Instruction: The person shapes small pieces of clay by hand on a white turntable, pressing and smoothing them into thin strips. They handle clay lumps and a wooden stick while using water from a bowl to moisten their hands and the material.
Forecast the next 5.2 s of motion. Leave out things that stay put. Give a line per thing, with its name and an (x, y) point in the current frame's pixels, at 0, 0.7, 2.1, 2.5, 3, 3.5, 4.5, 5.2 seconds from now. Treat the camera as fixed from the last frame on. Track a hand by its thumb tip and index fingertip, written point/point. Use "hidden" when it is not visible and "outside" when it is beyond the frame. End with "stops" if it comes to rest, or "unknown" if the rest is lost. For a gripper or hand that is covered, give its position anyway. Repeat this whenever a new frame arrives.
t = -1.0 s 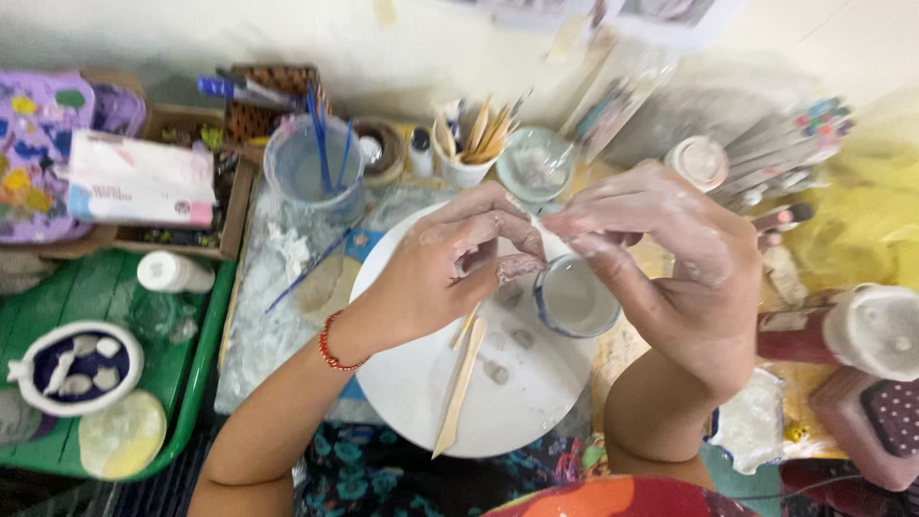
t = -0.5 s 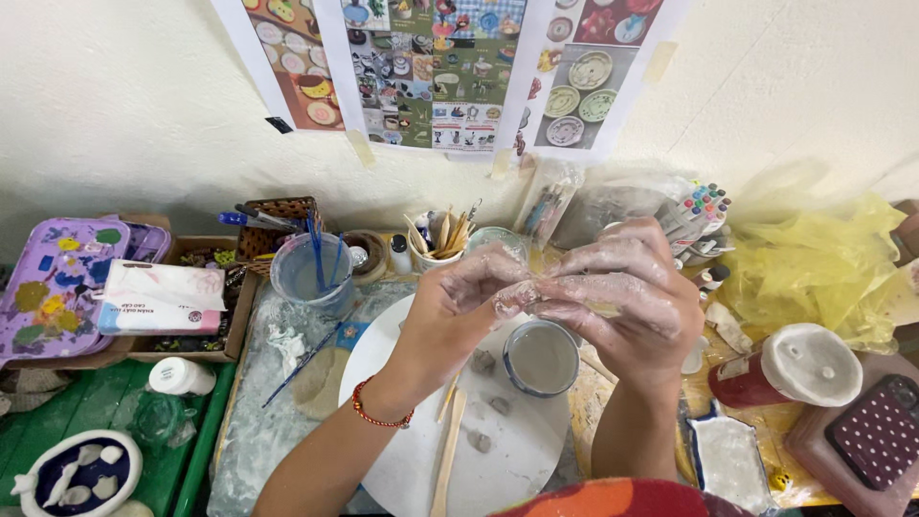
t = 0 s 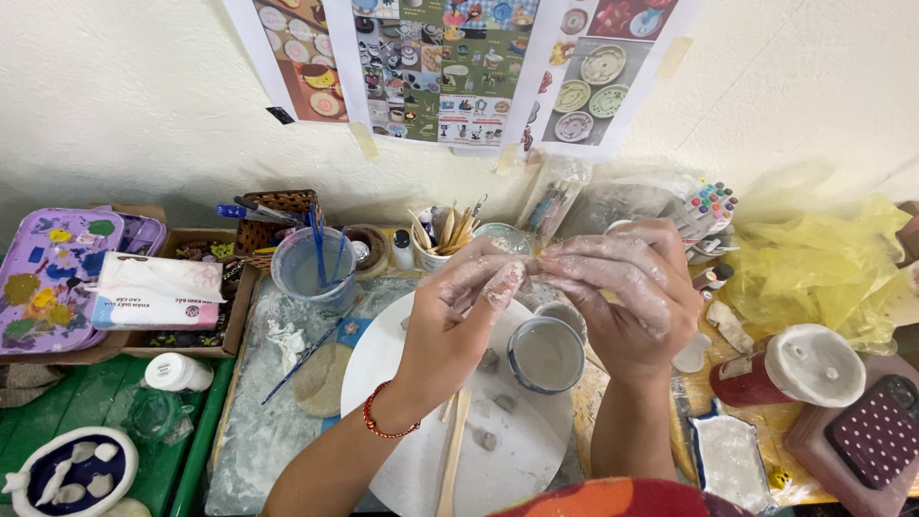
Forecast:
small grey clay piece: (531, 266) (496, 266) (534, 285) (520, 306) (516, 305) (527, 273) (513, 288) (505, 267)
left hand: (515, 280)/(532, 276) (488, 295)/(486, 278) (493, 287)/(506, 246) (489, 279)/(504, 230) (490, 277)/(504, 231) (488, 278)/(505, 232) (495, 279)/(509, 234) (484, 279)/(507, 258)
right hand: (539, 275)/(561, 260) (504, 290)/(508, 269) (548, 265)/(548, 267) (503, 313)/(545, 289) (505, 318)/(532, 287) (545, 267)/(549, 263) (526, 287)/(547, 277) (519, 274)/(531, 256)

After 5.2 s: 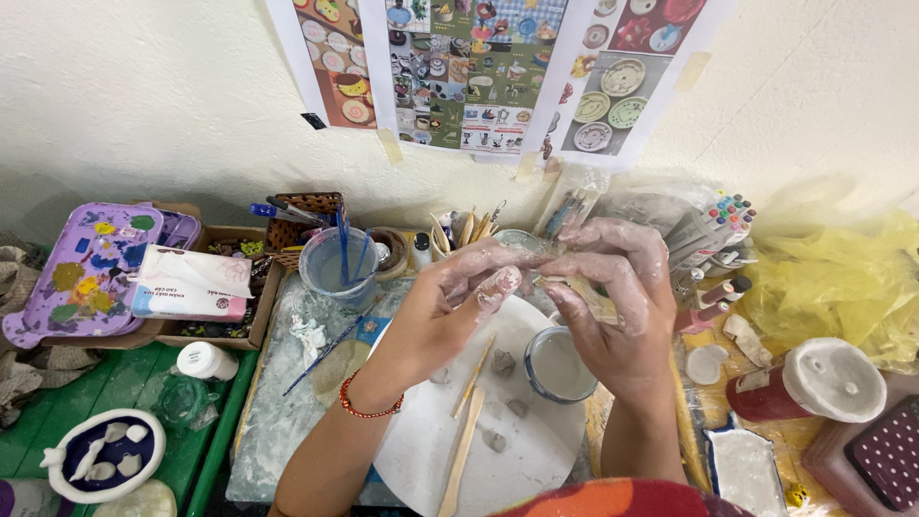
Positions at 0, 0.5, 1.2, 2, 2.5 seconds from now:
small grey clay piece: (533, 273) (530, 273) (532, 285) (543, 280) (549, 288)
left hand: (511, 283)/(533, 265) (520, 300)/(534, 301) (520, 295)/(537, 295) (509, 278)/(541, 270) (511, 285)/(533, 294)
right hand: (547, 280)/(560, 262) (550, 280)/(547, 260) (530, 295)/(546, 271) (545, 289)/(576, 275) (543, 306)/(568, 284)

